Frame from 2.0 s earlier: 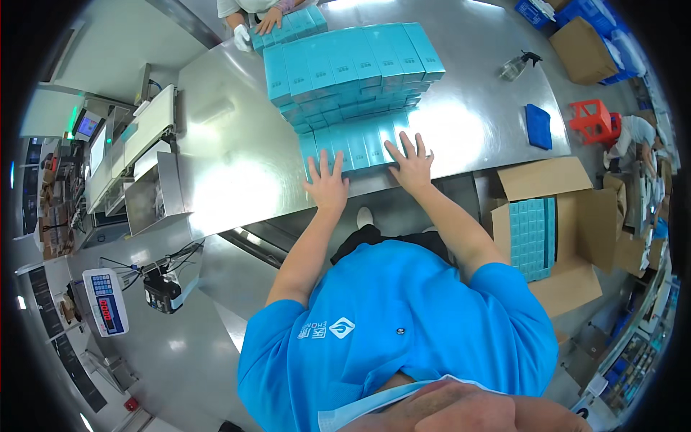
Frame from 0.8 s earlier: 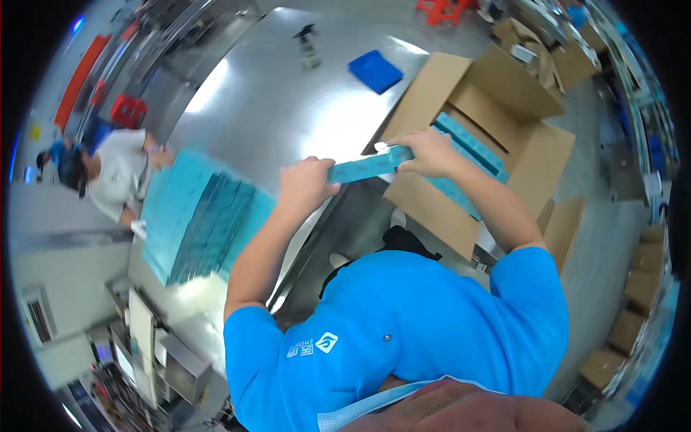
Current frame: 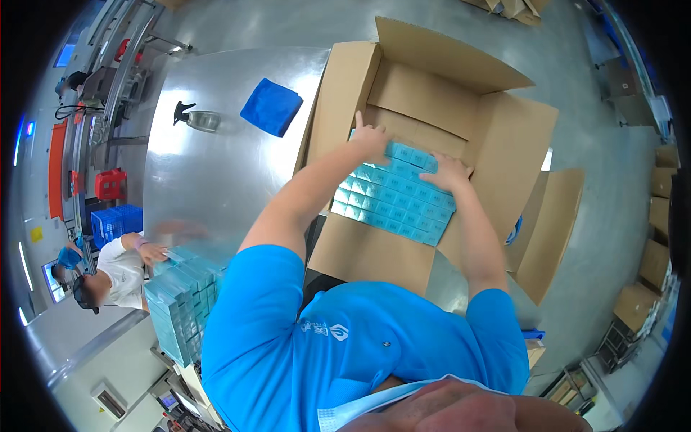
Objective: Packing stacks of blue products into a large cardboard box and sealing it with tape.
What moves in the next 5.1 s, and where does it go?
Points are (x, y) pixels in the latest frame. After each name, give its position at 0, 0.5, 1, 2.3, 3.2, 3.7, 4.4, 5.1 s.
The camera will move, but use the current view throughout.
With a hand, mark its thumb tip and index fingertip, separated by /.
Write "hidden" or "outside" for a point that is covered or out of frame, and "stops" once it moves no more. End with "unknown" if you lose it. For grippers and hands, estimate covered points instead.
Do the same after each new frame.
row of teal product boxes: (234, 308) (234, 308) (234, 308) (228, 323) (417, 141) (412, 143) (390, 173) (390, 173)
left hand: (387, 162)/(389, 139) (333, 215)/(319, 190) (254, 324)/(233, 324) (242, 337)/(227, 331) (377, 140)/(380, 120) (385, 146)/(389, 122) (252, 314)/(232, 312) (275, 322)/(249, 319)
right hand: (422, 176)/(433, 153) (410, 176)/(425, 144) (272, 289)/(244, 279) (241, 306)/(224, 301) (452, 160)/(453, 132) (429, 165)/(441, 136) (281, 279)/(255, 265) (274, 301)/(249, 296)

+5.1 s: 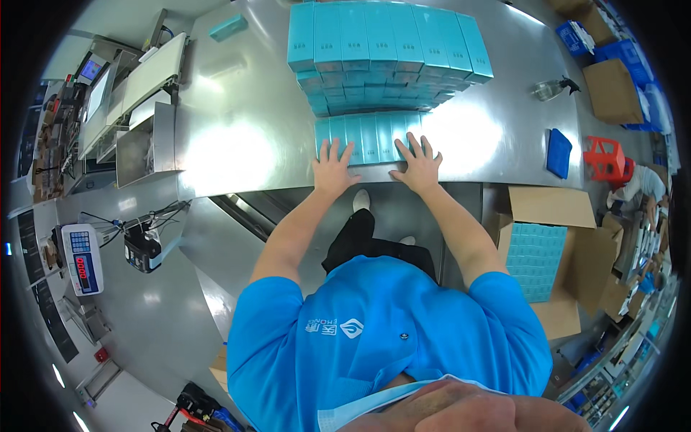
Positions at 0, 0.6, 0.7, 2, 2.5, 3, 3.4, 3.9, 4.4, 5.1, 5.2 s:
row of teal product boxes: (369, 138) (381, 153) (382, 151) (412, 135) (575, 236) (577, 274) (561, 261) (565, 266) stops
row of teal product boxes: (383, 39) (383, 39) (383, 39) (383, 39) (383, 39) (383, 39) (383, 39) (383, 39) (383, 39) (429, 41) (471, 57)
left hand: (355, 179)/(352, 144) (343, 170)/(349, 143) (344, 165)/(350, 139) (380, 146)/(382, 122) (556, 209)/(570, 201) (570, 254)/(580, 251) (553, 248)/(565, 239) (502, 176)/(511, 151) (345, 83)/(340, 36) (365, 73)/(374, 31) (409, 79)/(422, 36)
right hand: (396, 175)/(398, 143) (421, 165)/(411, 138) (423, 161)/(412, 134) (434, 157)/(440, 133) (559, 253)/(574, 245) (560, 283)/(569, 284) (547, 268)/(552, 273) (527, 209)/(548, 203) (419, 96)/(431, 52) (464, 86)/(469, 51) (502, 105)/(512, 71)

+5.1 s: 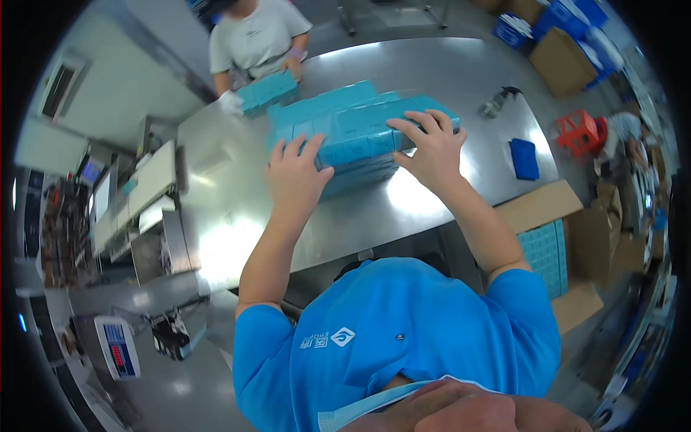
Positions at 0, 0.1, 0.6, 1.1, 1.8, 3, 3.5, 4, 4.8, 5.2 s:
row of teal product boxes: (362, 132) (394, 133) (579, 233) (577, 256) (565, 251) stops
row of teal product boxes: hidden hidden hidden hidden hidden (334, 144) (456, 147) (587, 245) (569, 246) (572, 249)
left hand: (325, 171)/(321, 136) (357, 167)/(355, 130) (557, 216)/(567, 206) (571, 245)/(577, 239) (556, 245)/(563, 231) (321, 182)/(312, 157) (420, 161)/(423, 132) (576, 229)/(586, 221) (555, 242)/(568, 231) (489, 207)/(497, 184)
right hand: (401, 153)/(394, 125) (435, 156)/(432, 126) (574, 254)/(584, 241) (565, 273)/(571, 267) (554, 270)/(563, 267) (369, 169)/(359, 145) (476, 172)/(480, 143) (584, 261)/(594, 254) (562, 262)/(573, 259) (537, 222)/(554, 209)

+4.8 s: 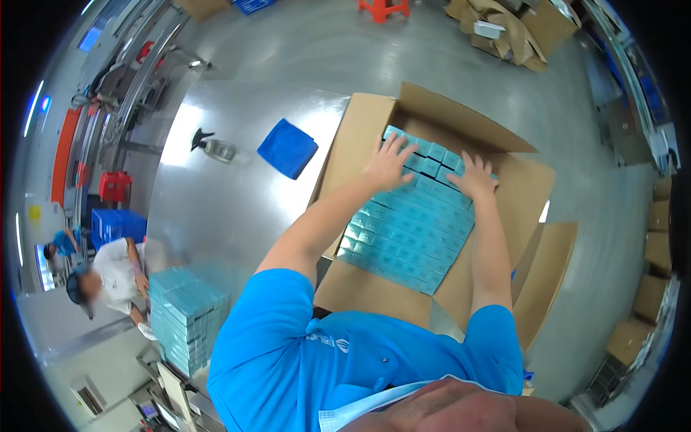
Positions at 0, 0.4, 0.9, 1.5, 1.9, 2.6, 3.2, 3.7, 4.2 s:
row of teal product boxes: hidden hidden (179, 336) (181, 333) (177, 338) (195, 269) (459, 143) (445, 143) (446, 138)
left hand: (410, 176)/(413, 145) (278, 264)/(258, 246) (202, 352)/(180, 355) (204, 347)/(186, 345) (193, 351)/(178, 348) (192, 281)/(177, 265) (424, 139)/(433, 119) (427, 146)/(424, 122) (309, 244)/(296, 222)
right hand: (449, 178)/(465, 152) (352, 197)/(353, 164) (214, 320)/(187, 318) (206, 323)/(186, 326) (197, 330)/(179, 332) (225, 267)/(208, 244) (472, 163)/(481, 140) (455, 165)/(465, 140) (404, 185)/(417, 156)

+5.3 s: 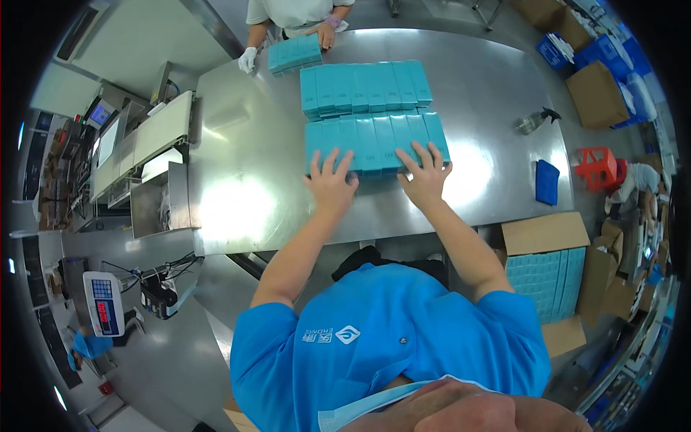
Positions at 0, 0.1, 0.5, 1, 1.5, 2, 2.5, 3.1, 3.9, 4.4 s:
row of teal product boxes: (376, 143) (382, 142) (516, 193) (602, 292) (591, 295) (595, 292) (583, 288) (586, 290) (587, 289) (583, 284)
left hand: (351, 175)/(350, 151) (352, 168)/(350, 144) (468, 182)/(476, 158) (585, 271)/(598, 270) (581, 274)/(591, 272) (587, 273)/(596, 271) (566, 267)/(579, 273) (573, 270)/(585, 274) (585, 271)/(590, 271) (572, 276)/(588, 266)
right hand: (403, 174)/(398, 150) (410, 168)/(406, 142) (507, 212)/(517, 188) (581, 305)/(593, 302) (575, 306)/(585, 305) (582, 304)/(590, 302) (559, 301)/(573, 301) (567, 302)/(579, 301) (577, 300)/(583, 299) (571, 294)/(582, 298)

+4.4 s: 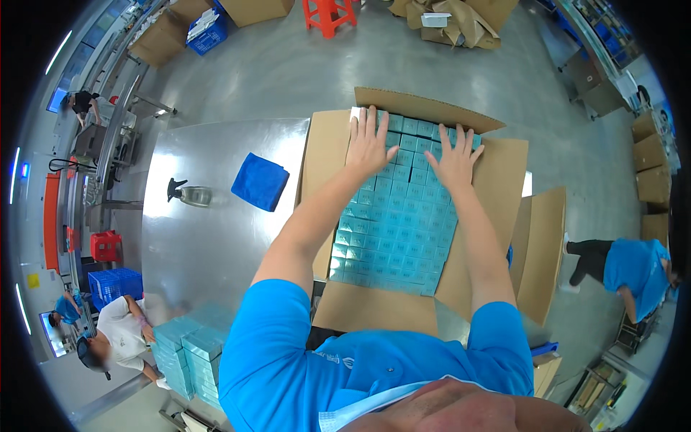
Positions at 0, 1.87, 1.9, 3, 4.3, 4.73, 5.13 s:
large cardboard box: (402, 210) (402, 210) (402, 210) (399, 216) (396, 234) (391, 253) (410, 261)
left hand: (397, 148)/(387, 113) (327, 330)/(330, 312) (329, 329)/(332, 310) (415, 294)/(414, 289) (398, 290)/(392, 280) (394, 301)/(390, 296) (387, 334)/(381, 325)
right hand: (430, 151)/(446, 126) (407, 288)/(417, 263) (412, 287)/(422, 263) (472, 106)/(485, 84) (419, 162)/(428, 145) (394, 186)/(402, 166) (506, 208)/(514, 201)

